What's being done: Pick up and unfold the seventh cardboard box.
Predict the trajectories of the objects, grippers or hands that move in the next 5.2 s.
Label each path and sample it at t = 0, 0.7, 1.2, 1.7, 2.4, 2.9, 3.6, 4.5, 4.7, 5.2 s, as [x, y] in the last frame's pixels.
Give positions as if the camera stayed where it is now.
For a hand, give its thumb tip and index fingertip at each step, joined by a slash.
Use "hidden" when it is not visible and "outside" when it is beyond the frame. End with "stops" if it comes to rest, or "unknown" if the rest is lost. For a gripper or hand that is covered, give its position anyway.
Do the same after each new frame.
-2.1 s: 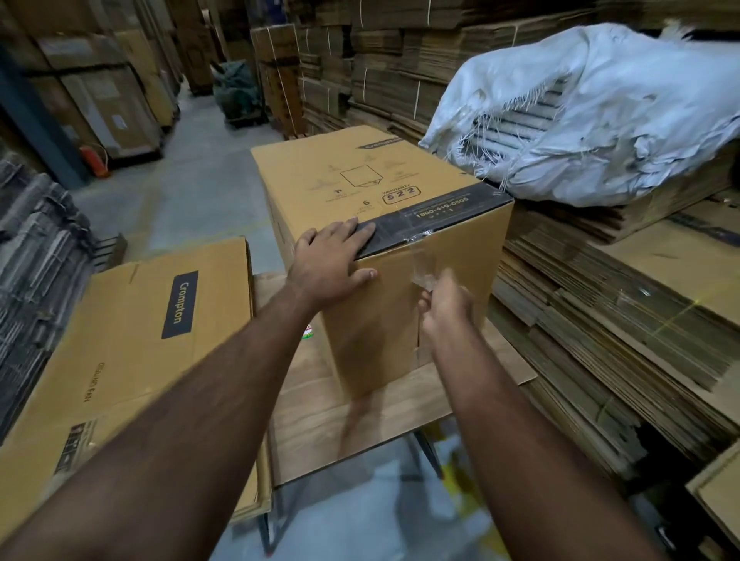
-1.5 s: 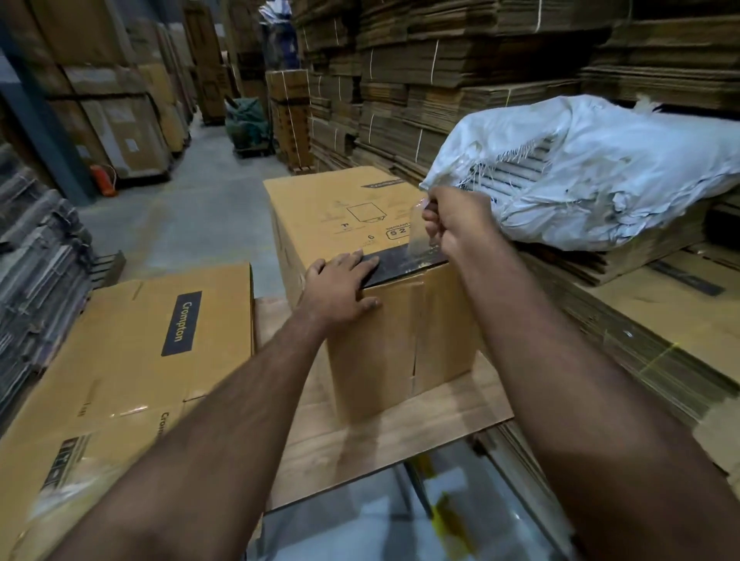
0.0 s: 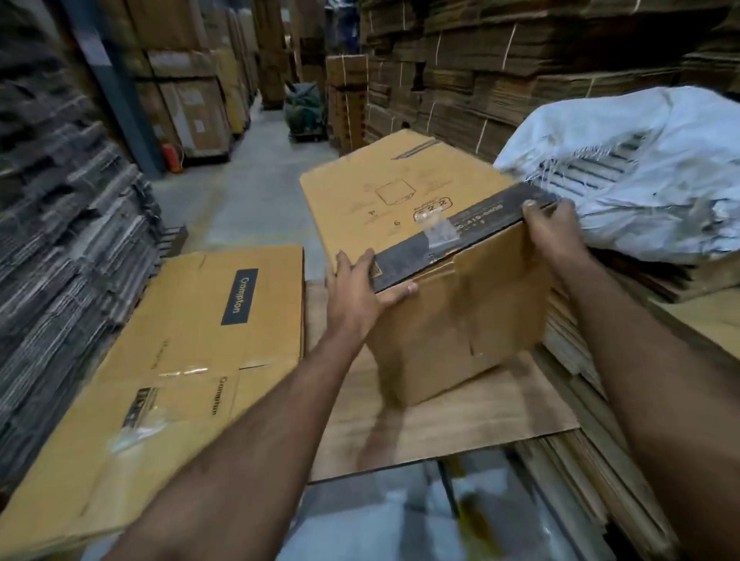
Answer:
brown printed cardboard box with energy label: [428, 254] [402, 260] [414, 269] [438, 256] [443, 253] [442, 254] [442, 255] [432, 255] [441, 259] [429, 267]
left hand: [420, 282]/[375, 259] [334, 322]/[277, 290] [358, 290]/[337, 257] [359, 315]/[344, 301] [418, 289]/[424, 247] [413, 288]/[424, 240] [419, 292]/[425, 240] [410, 285]/[420, 250] [416, 282]/[426, 265] [390, 278]/[388, 291]
right hand: [526, 200]/[545, 209] [355, 282]/[352, 260] [494, 266]/[514, 267] [382, 258]/[389, 222] [482, 287]/[482, 280] [461, 297]/[458, 308] [483, 267]/[477, 268] [442, 219]/[435, 218] [463, 210]/[456, 197] [460, 191]/[453, 176]

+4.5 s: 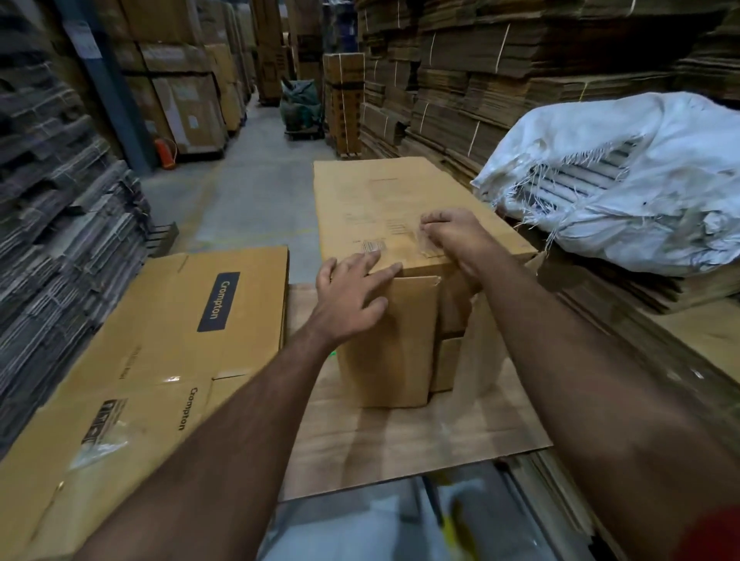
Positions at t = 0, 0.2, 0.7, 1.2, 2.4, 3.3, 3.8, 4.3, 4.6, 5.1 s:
brown printed cardboard box with energy label: [410, 266] [419, 270] [405, 280] [394, 270] [397, 300] [406, 290] [414, 293] [405, 303] [402, 308] [386, 311]
left hand: [385, 299]/[397, 261] [390, 296]/[403, 277] [363, 291]/[362, 304] [353, 267]/[358, 274] [275, 303]/[292, 296] [280, 299]/[288, 277] [281, 305]/[292, 285] [287, 316]/[295, 297] [285, 316]/[290, 291] [295, 300]/[300, 270]
right hand: [422, 228]/[415, 226] [443, 220]/[436, 205] [439, 200]/[432, 183] [464, 230]/[451, 237] [585, 341]/[595, 306] [509, 374]/[501, 319] [426, 337]/[434, 338] [431, 390]/[443, 385] [482, 326]/[472, 323] [480, 291]/[454, 289]

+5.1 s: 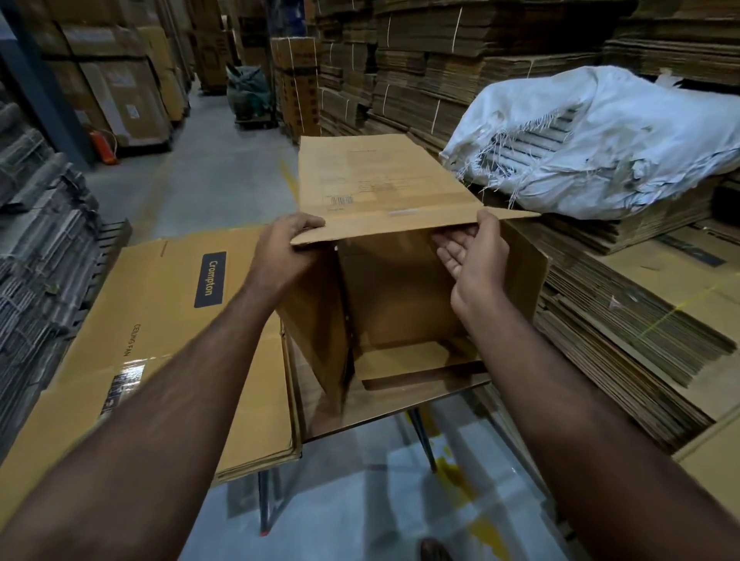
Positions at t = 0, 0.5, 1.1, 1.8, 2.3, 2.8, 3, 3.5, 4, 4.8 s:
brown printed cardboard box with energy label: [399, 243] [407, 249] [403, 246] [349, 252] [355, 262] [338, 280] [333, 282] [341, 294] [341, 285] [341, 298]
left hand: [316, 244]/[318, 218] [314, 235]/[323, 218] [306, 229]/[310, 212] [257, 237]/[243, 225] [221, 255]/[218, 248] [177, 308]/[202, 313] [233, 321]/[246, 329] [309, 367]/[313, 366] [317, 346]/[324, 349] [309, 364]/[313, 372]
right hand: [477, 216]/[456, 217] [418, 397]/[425, 377] [471, 283]/[511, 262] [444, 273]/[438, 259] [404, 322]/[397, 316] [365, 338]/[356, 335] [347, 347]/[347, 348] [394, 375]/[394, 388] [394, 333]/[390, 337] [403, 355]/[401, 356]

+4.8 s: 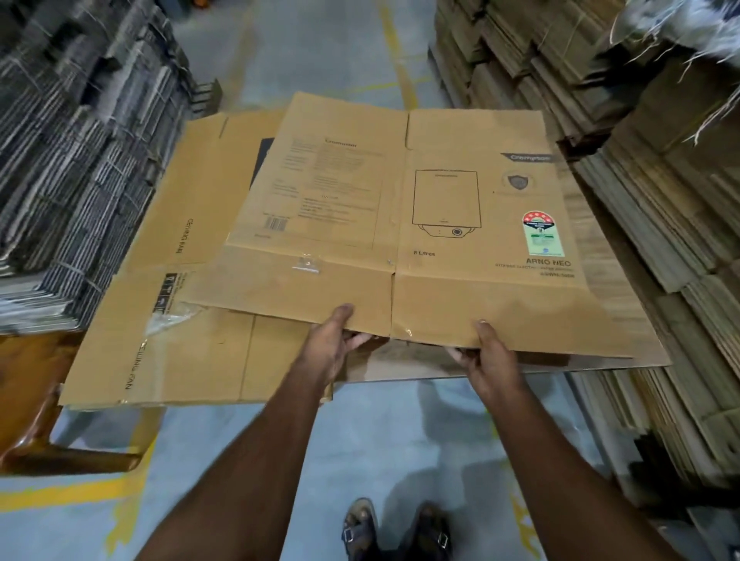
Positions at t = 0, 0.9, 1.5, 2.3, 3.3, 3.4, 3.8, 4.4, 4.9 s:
brown printed cardboard box with energy label: [405, 229] [250, 388] hidden hidden hidden hidden outside outside outside
left hand: [352, 307]/[358, 313] [131, 357]/[164, 330] unknown
right hand: [471, 320]/[469, 317] [452, 549]/[486, 503] unknown

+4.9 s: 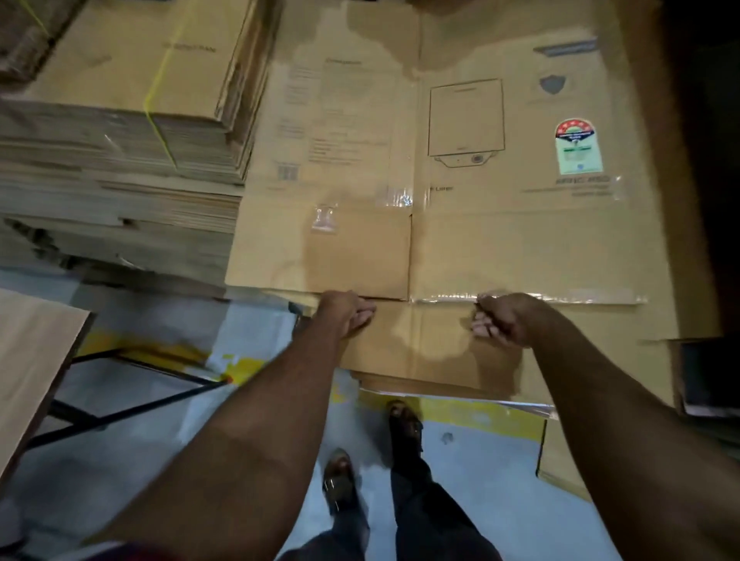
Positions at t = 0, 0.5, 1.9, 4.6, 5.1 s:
brown printed cardboard box with energy label: [425, 150] [408, 160] hidden hidden hidden
left hand: [353, 296]/[368, 306] [327, 288]/[333, 293] outside outside outside
right hand: [482, 298]/[479, 317] [398, 289]/[410, 316] outside unknown

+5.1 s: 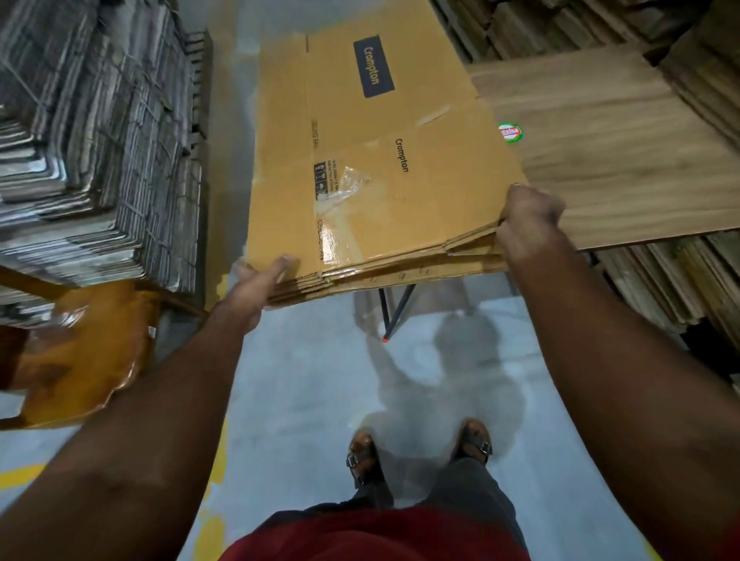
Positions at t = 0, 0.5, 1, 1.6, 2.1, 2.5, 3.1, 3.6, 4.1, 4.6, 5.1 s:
stack of flattened Crompton cartons: [370, 150] [364, 137] [365, 128] [358, 141] [357, 150] [357, 143] [370, 110] outside hidden hidden outside
left hand: [291, 257]/[256, 261] [264, 236]/[263, 251] [243, 201]/[252, 213] [255, 206]/[265, 223] [275, 215]/[272, 242] [276, 219]/[268, 236] [246, 180]/[247, 206] [362, 59]/[356, 114] outside outside outside

